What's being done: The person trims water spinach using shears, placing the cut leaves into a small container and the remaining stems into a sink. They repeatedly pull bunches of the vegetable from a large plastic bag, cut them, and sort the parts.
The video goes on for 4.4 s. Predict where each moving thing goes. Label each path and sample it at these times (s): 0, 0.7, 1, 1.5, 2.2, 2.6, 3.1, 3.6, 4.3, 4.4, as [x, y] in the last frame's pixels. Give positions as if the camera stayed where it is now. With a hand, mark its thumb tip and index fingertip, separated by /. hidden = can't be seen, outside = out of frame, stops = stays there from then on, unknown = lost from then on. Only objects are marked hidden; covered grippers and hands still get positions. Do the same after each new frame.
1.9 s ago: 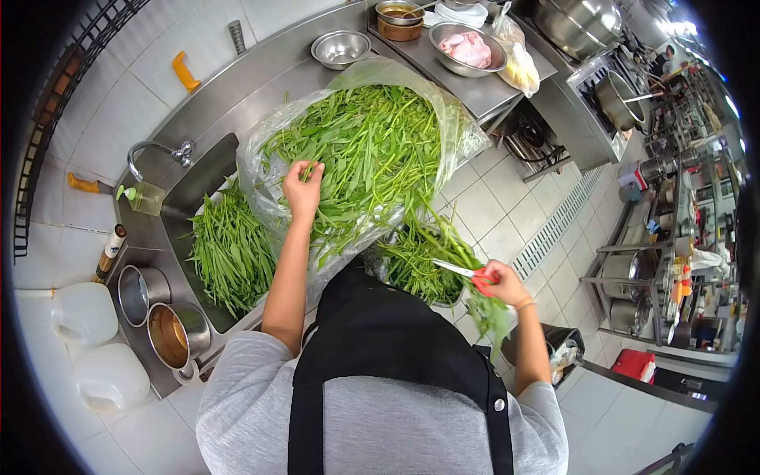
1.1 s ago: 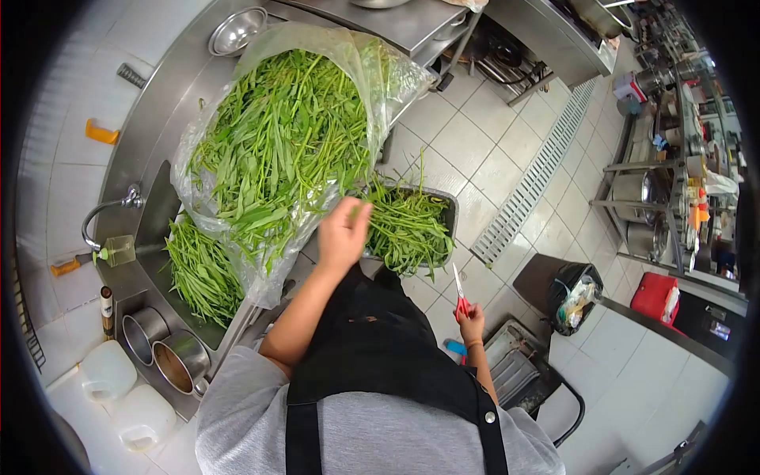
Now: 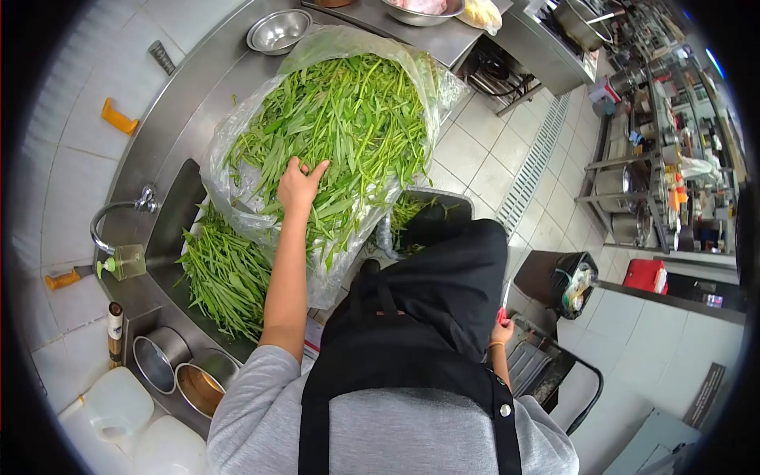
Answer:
red-handled shears: [502, 311] [508, 309] [510, 309] [513, 308] [465, 229] [394, 211] [382, 186] [372, 178] [360, 175] [358, 173]
left hand: [328, 164]/[302, 173] [323, 158]/[299, 165] [321, 157]/[292, 158] [215, 227]/[219, 225] [312, 162]/[307, 159] [332, 172]/[318, 171] [291, 160]/[280, 162] [312, 165]/[300, 164] [322, 148]/[309, 141] [326, 157]/[317, 147]
right hand: [497, 316]/[501, 321] [508, 311]/[510, 319] [525, 326]/[526, 334] [510, 310]/[514, 317] [461, 241]/[473, 244] [394, 208]/[401, 222] [381, 192]/[390, 202] [370, 185]/[380, 198] [363, 178]/[367, 195] [361, 178]/[367, 192]

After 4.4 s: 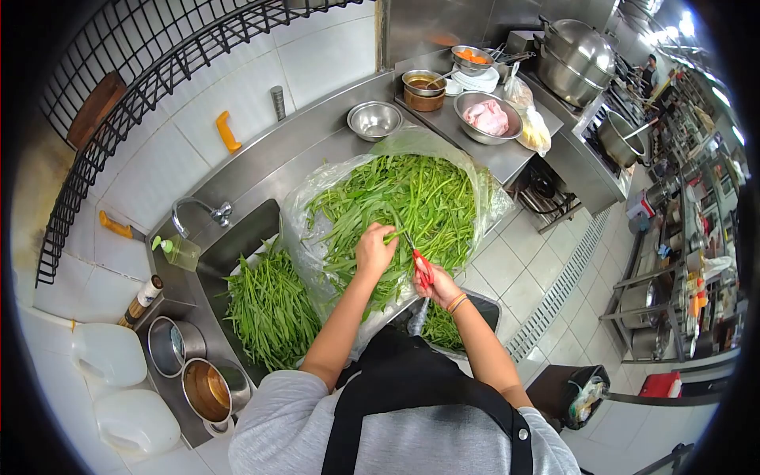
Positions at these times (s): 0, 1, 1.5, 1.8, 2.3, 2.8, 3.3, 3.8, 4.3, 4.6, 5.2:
red-handled shears: [417, 256] [444, 220] [482, 332] [496, 348] [488, 329] [454, 283] [458, 272] [442, 282] [438, 293] [444, 292] [444, 290]
large heap of water spinach: [398, 214] [398, 214] [398, 214] [395, 210] [400, 209] [378, 193] [377, 215] stops
left hand: [395, 238]/[390, 228] [339, 268]/[322, 253] [433, 257]/[427, 235] [404, 234]/[398, 200] [391, 184]/[383, 171] [376, 219]/[363, 188] [397, 264]/[391, 225] [416, 259]/[416, 236] [406, 211]/[400, 207] [391, 213]/[385, 213] [281, 309]/[268, 306]
right hand: [418, 260]/[420, 273] [443, 238]/[456, 231] [472, 344]/[487, 341] [482, 352]/[496, 355] [479, 340]/[492, 338] [450, 296]/[465, 295] [451, 277]/[459, 286] [437, 287]/[444, 299] [434, 300]/[443, 308] [440, 301]/[449, 309] [439, 299]/[450, 305]

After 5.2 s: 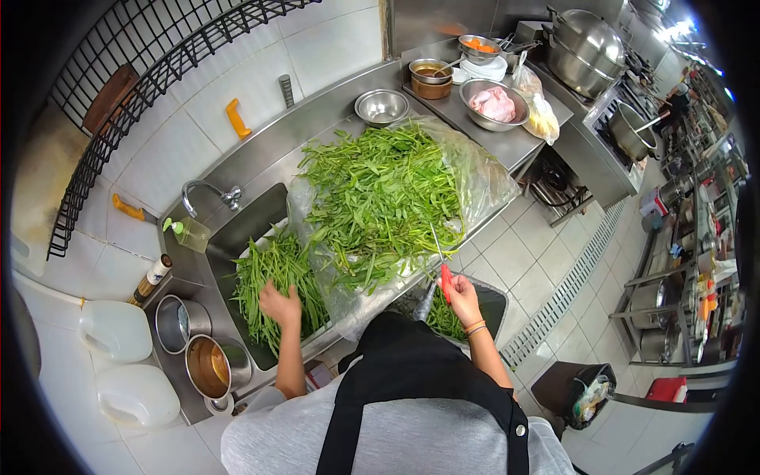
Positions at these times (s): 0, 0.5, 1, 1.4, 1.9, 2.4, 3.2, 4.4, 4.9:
red-handled shears: [444, 272] [430, 279] [434, 257] [435, 255] [432, 257] [409, 251] [413, 253] [430, 249] [423, 240]
left hand: [285, 287]/[272, 284] [388, 192]/[383, 188] [403, 212]/[401, 201] [408, 193]/[405, 173] [385, 173]/[374, 159] [376, 202]/[370, 199] [387, 226]/[377, 225] [399, 202]/[393, 193] [402, 213]/[392, 208]
right hand: [439, 280]/[449, 288] [426, 283]/[438, 298] [427, 264]/[436, 277] [428, 262]/[438, 277] [428, 263]/[435, 276] [405, 254]/[411, 271] [412, 252]/[420, 272] [428, 244]/[431, 268] [419, 242]/[428, 258]

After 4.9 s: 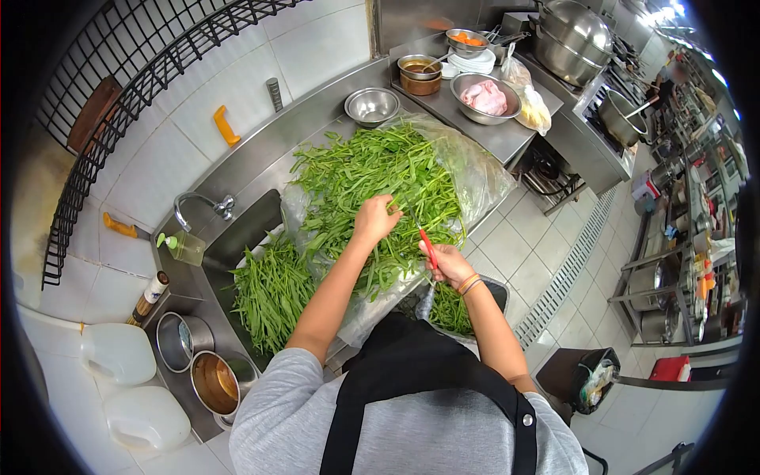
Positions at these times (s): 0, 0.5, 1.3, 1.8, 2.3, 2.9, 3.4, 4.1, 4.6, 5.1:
red-handled shears: [425, 240] [431, 246] [442, 245] [461, 256] [498, 271] [516, 299] [432, 239] [443, 260] [459, 261] [434, 266]
left hand: [401, 214]/[390, 209] [395, 183]/[377, 177] [390, 181]/[377, 172] [415, 173]/[404, 176] [459, 217]/[455, 216] [318, 257]/[298, 242] [399, 203]/[388, 200] [369, 234]/[358, 223] [407, 219]/[397, 202] [371, 211]/[365, 205]
right hand: [422, 242]/[431, 258] [428, 246]/[433, 266] [437, 245]/[446, 262] [457, 259]/[462, 277] [492, 276]/[494, 287] [511, 301]/[513, 316] [428, 249]/[448, 259] [441, 269]/[455, 281] [453, 269]/[466, 280] [430, 277]/[446, 285]

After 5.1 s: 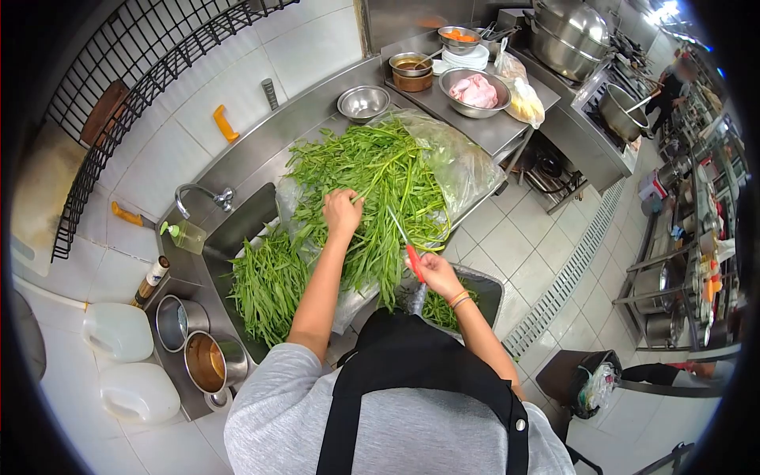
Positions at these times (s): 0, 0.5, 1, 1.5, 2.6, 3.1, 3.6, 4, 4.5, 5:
red-handled shears: [411, 253] [397, 235] [428, 267] [415, 233] [411, 247] [392, 253] [393, 253] [397, 250] [423, 249] [421, 256]
left hand: [354, 200]/[348, 194] [340, 214]/[337, 212] [390, 245]/[383, 243] [337, 221]/[331, 221] [354, 233]/[349, 233] [346, 229]/[345, 228] [351, 230]/[351, 231] [349, 233]/[350, 233] [377, 236]/[364, 241] [363, 222]/[362, 224]
right hand: [407, 263]/[423, 272] [394, 243]/[410, 254] [427, 267]/[437, 283] [410, 236]/[419, 250] [404, 253]/[419, 266] [392, 254]/[405, 272] [391, 253]/[406, 271] [399, 246]/[406, 266] [419, 246]/[431, 263] [420, 258]/[429, 276]

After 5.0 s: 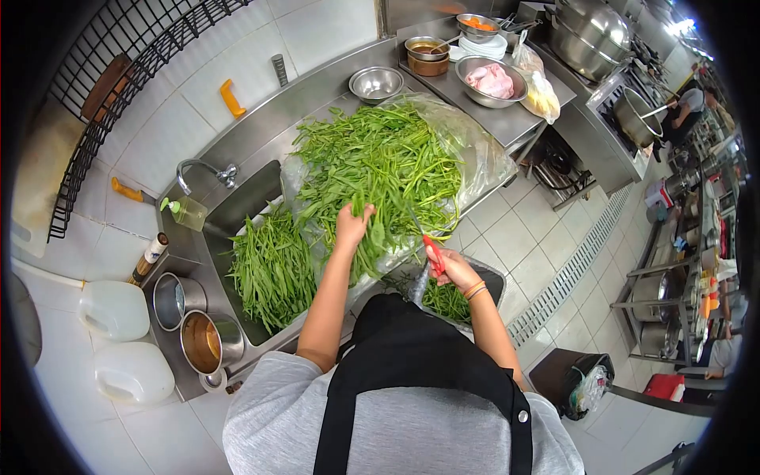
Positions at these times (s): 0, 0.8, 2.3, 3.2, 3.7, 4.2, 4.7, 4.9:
red-handled shears: [429, 245] [401, 235] [397, 231] [496, 287] [535, 315] [522, 302] stops
handful of water spinach leaves: [366, 232] [362, 236] [341, 251] hidden hidden hidden hidden hidden
handful of short water spinach stems: hidden hidden hidden [375, 155] [471, 284] [457, 293] stops
leafy bunch of water spinach: hidden hidden hidden hidden hidden [412, 159] [386, 76] [390, 72]
left hand: [370, 205]/[368, 207] [365, 211]/[346, 204] [347, 235]/[336, 221] [370, 175]/[363, 162] [451, 272]/[460, 252] [400, 160]/[401, 142] [374, 78]/[382, 60] [374, 70]/[382, 49]
right hand: [427, 247]/[435, 265] [400, 236]/[414, 255] [397, 235]/[409, 247] [497, 291]/[493, 306] [536, 314]/[527, 325] [524, 303]/[517, 316] [520, 304]/[512, 315] [518, 300]/[510, 312]

